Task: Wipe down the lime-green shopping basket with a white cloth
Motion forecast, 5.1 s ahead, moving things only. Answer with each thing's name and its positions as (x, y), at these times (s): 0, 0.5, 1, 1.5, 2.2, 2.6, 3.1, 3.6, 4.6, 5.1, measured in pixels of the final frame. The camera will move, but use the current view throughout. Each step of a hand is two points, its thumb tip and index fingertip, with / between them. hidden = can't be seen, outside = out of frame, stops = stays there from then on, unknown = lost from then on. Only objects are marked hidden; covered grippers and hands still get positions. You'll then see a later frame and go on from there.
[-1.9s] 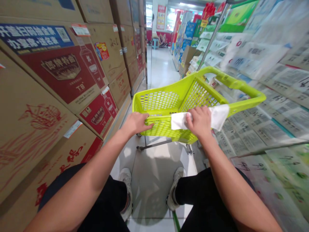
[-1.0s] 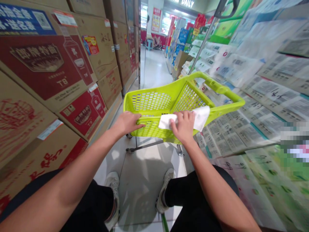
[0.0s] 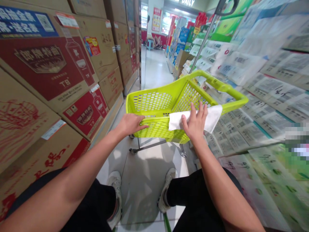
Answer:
white cloth: (196, 119) (208, 112) (212, 118) (180, 124) (170, 125) (167, 125) (171, 124) (166, 125) (162, 127) (185, 123)
left hand: (147, 125)/(140, 122) (150, 126)/(143, 123) (148, 127)/(142, 123) (148, 128)/(143, 123) (151, 121)/(152, 120) (147, 123)/(149, 121) (143, 123)/(148, 121) (145, 123)/(145, 120) (148, 126)/(145, 125) (148, 129)/(148, 117)
right hand: (184, 116)/(193, 103) (191, 115)/(203, 105) (195, 110)/(194, 111) (163, 120)/(164, 119) (190, 112)/(189, 115) (186, 113)/(188, 113) (198, 112)/(196, 104) (161, 120)/(164, 121) (156, 117)/(158, 117) (175, 114)/(179, 119)

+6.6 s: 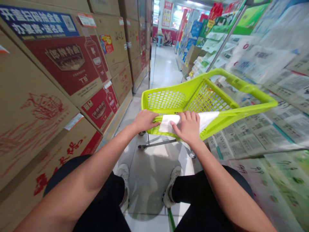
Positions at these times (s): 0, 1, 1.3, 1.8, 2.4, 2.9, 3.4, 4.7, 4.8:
lime-green shopping cart: (189, 105) (186, 104) (186, 103) (184, 103) (185, 104) (184, 104) (185, 103) (182, 104) (183, 104)
white cloth: (186, 122) (202, 119) (191, 120) (191, 118) (178, 122) (191, 120) (187, 120) (214, 114) (206, 117)
right hand: (173, 122)/(179, 116) (191, 115)/(195, 114) (180, 115)/(184, 116) (181, 115)/(184, 114) (169, 117)/(174, 116) (172, 120)/(182, 113) (180, 117)/(179, 113) (199, 112)/(207, 109) (190, 114)/(198, 112)

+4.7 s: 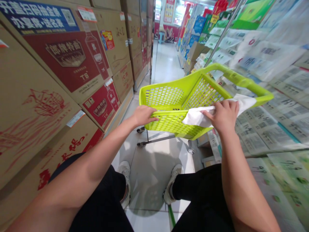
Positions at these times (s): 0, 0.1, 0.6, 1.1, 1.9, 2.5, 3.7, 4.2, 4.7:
white cloth: (217, 113) (209, 115) (196, 117) (207, 116) (211, 113) (208, 117) (191, 118) (183, 119) (189, 119)
right hand: (202, 110)/(211, 107) (192, 112)/(201, 110) (188, 114)/(193, 111) (196, 112)/(200, 110) (199, 111)/(203, 108) (193, 113)/(202, 110) (182, 108)/(186, 107) (173, 108)/(178, 113) (183, 107)/(184, 112)

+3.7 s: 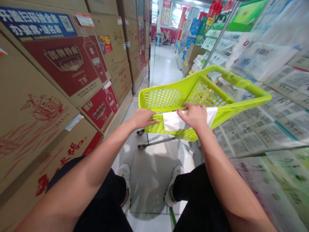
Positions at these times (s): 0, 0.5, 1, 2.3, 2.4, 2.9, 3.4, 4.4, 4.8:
white cloth: (189, 119) (181, 120) (187, 119) (203, 118) (204, 117) (202, 118) (192, 119) (180, 122) (197, 119)
right hand: (180, 109)/(184, 108) (171, 109)/(176, 114) (181, 108)/(182, 113) (192, 107)/(193, 110) (193, 108)/(193, 111) (194, 108)/(193, 112) (189, 112)/(187, 115) (173, 118)/(174, 114) (183, 114)/(186, 111)

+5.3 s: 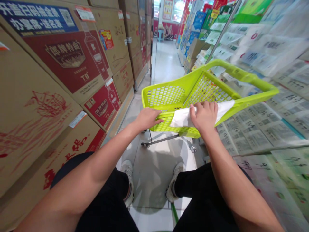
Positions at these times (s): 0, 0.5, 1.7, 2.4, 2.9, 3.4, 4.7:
lime-green shopping cart: (188, 99) (187, 99) (186, 99) (179, 101) (169, 99) (165, 90) (187, 87)
white cloth: (201, 115) (199, 115) (202, 115) (210, 112) (201, 109) (177, 121) (194, 118)
left hand: (162, 121)/(158, 116) (160, 120)/(156, 116) (160, 119)/(156, 116) (137, 106)/(137, 100) (162, 99)/(163, 89) (148, 91)/(152, 99) (167, 73)/(169, 83)
right hand: (189, 107)/(191, 107) (189, 109)/(192, 106) (196, 111)/(203, 107) (220, 106)/(217, 101) (219, 100)/(220, 97) (205, 108)/(206, 90) (180, 96)/(180, 93)

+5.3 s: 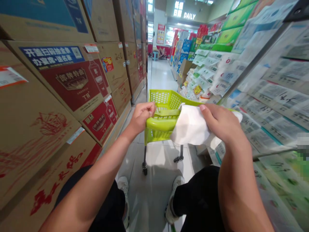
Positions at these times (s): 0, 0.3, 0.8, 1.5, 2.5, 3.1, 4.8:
lime-green shopping cart: (169, 116) (171, 106) (159, 115) (157, 115) (162, 108) (165, 104) (160, 114)
white cloth: (199, 126) (175, 125) (192, 125) (189, 122) (182, 125) (180, 125) (212, 133)
left hand: (154, 113)/(148, 116) (156, 112)/(148, 116) (143, 112)/(137, 116) (137, 111)/(131, 114) (148, 112)/(140, 116) (154, 112)/(145, 117) (111, 78)/(118, 97)
right hand: (199, 108)/(196, 111) (159, 120)/(166, 120) (187, 111)/(188, 112) (194, 117)/(190, 108) (174, 125)/(173, 112) (167, 127)/(164, 113) (207, 116)/(204, 118)

